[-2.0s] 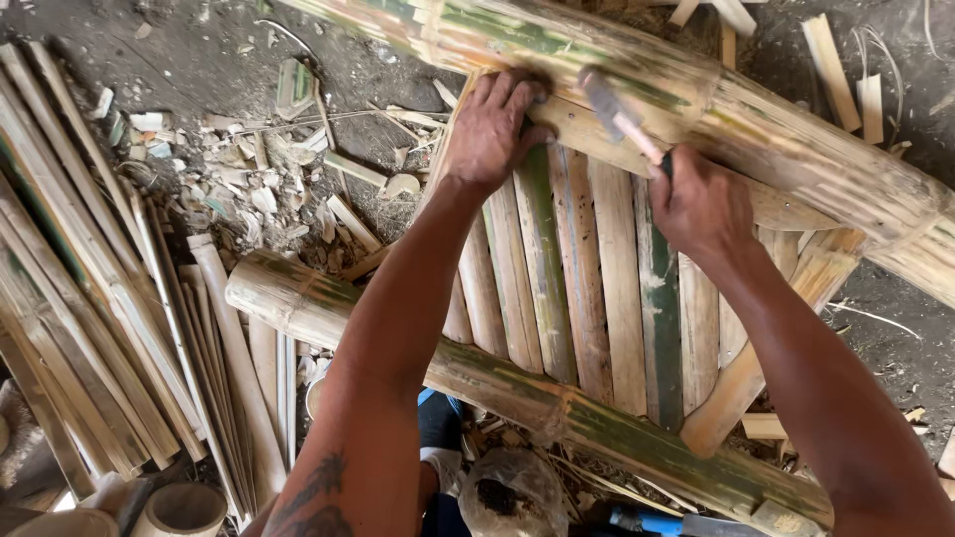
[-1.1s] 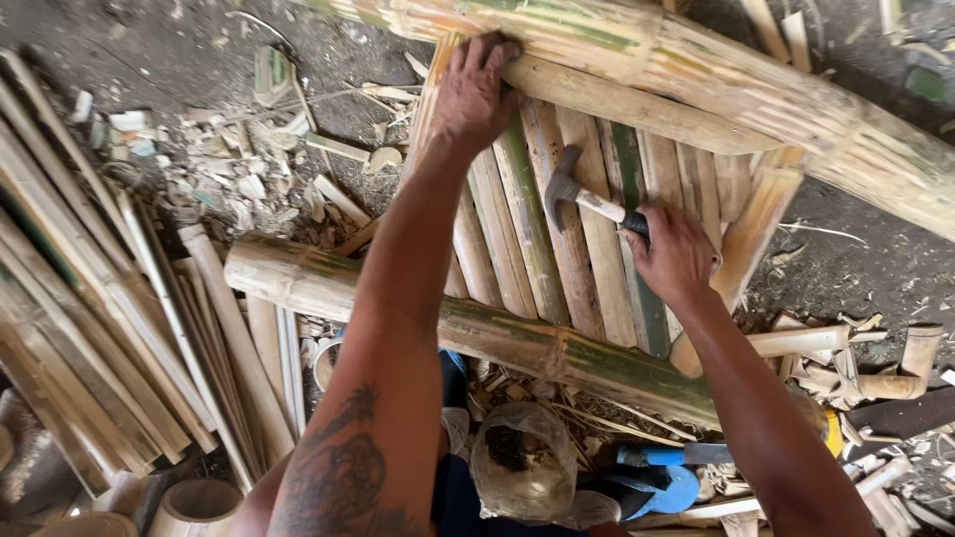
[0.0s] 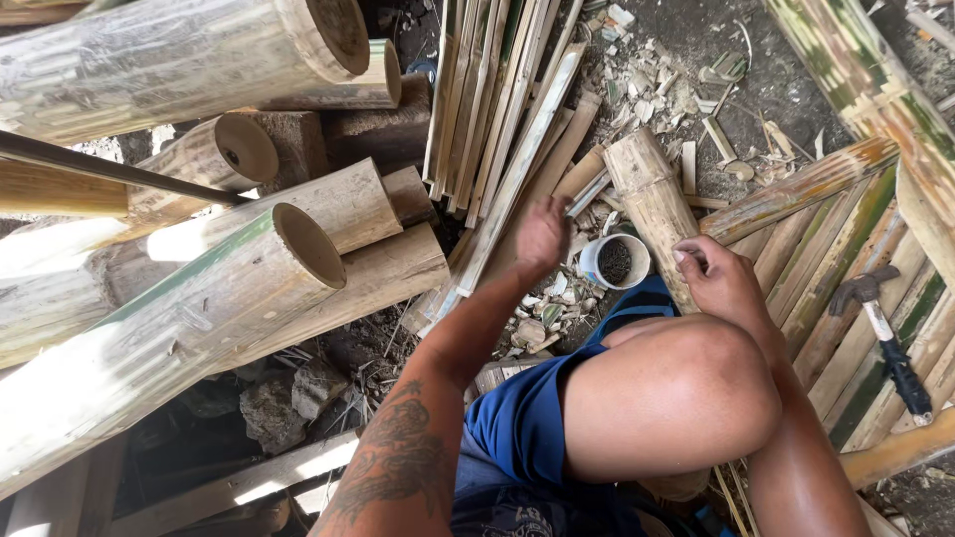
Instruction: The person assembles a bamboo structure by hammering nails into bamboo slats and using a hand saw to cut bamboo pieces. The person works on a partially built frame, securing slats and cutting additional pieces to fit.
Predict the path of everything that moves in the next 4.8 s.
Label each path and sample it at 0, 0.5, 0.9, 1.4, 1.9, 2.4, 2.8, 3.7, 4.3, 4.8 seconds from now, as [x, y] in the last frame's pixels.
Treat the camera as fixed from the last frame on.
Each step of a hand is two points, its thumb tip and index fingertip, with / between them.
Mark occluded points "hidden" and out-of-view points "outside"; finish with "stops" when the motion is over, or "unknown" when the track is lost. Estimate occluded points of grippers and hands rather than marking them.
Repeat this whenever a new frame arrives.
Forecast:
long split bamboo slat: [521, 167] [525, 110] [655, 92] [880, 362] [836, 404] [898, 379] [890, 324] [791, 326] [803, 333] [793, 326]
left hand: [565, 222]/[565, 202] [490, 175]/[488, 169] [633, 151]/[621, 97] [863, 343]/[905, 328] [821, 372]/[862, 361] [904, 373]/[898, 355] outside [834, 386]/[869, 387] [856, 422]/[893, 406] [850, 417]/[881, 399]
right hand: [679, 254]/[681, 243] [661, 252]/[664, 243] [739, 271]/[740, 263] outside [876, 477]/[922, 482] [931, 458]/[947, 473] [917, 461]/[928, 468] outside outside outside

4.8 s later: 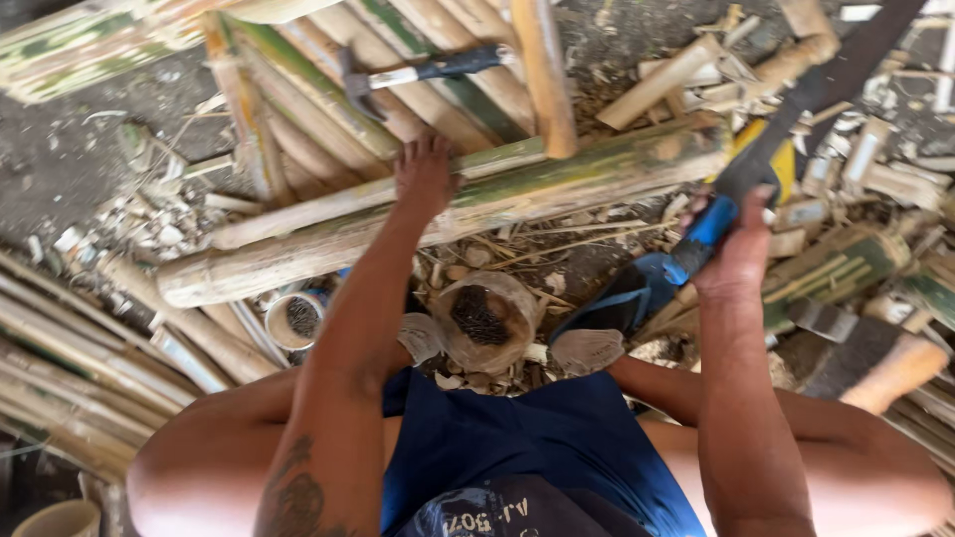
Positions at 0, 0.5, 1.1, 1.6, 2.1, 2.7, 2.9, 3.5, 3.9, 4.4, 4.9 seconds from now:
long split bamboo slat: [385, 192] [423, 97] [426, 101] [416, 90] [418, 146] [406, 125] [398, 135] [401, 112] [398, 125] [417, 147] [418, 153]
machete with blue handle: [764, 149] [782, 140] [696, 105] [696, 88] [685, 112] [686, 87] [760, 83] [679, 107] [691, 84] [675, 109] [682, 103]
left hand: [461, 176]/[448, 145] [599, 140]/[592, 135] [616, 150]/[609, 143] [618, 154]/[611, 150] [604, 160]/[602, 146] [602, 159]/[604, 148] [603, 163]/[604, 151] [600, 158]/[603, 149] [598, 162]/[599, 149] stops
right hand: [741, 191]/[722, 192] [716, 221]/[732, 211] [684, 190]/[703, 181] [688, 180]/[707, 170] [679, 182]/[699, 173] [686, 180]/[707, 171] [702, 176]/[720, 174] [686, 183]/[703, 174] [685, 178]/[703, 170] [677, 184]/[696, 175] [677, 185]/[699, 176]

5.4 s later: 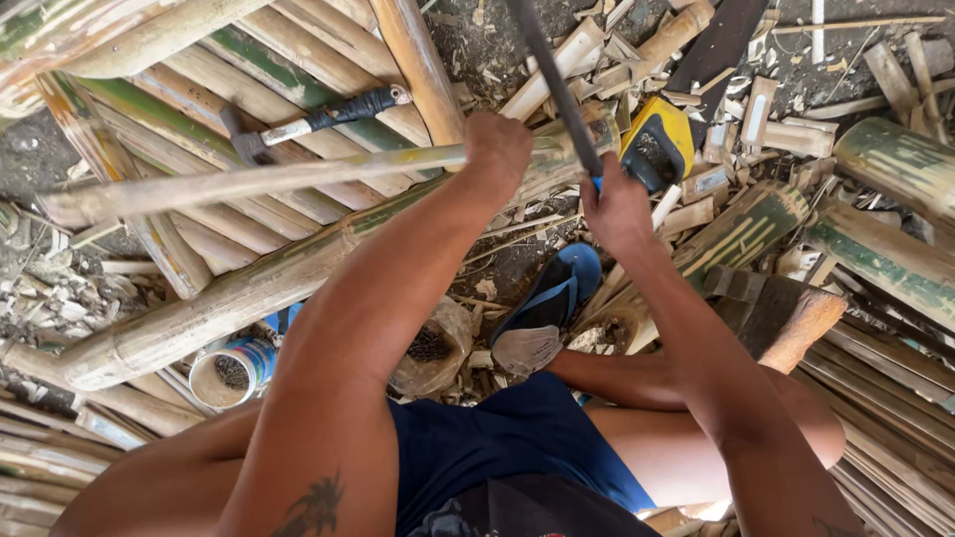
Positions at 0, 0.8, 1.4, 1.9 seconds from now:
long split bamboo slat: [291, 176] [309, 194] stops
machete with blue handle: [560, 92] [528, 97] [541, 117] [567, 90]

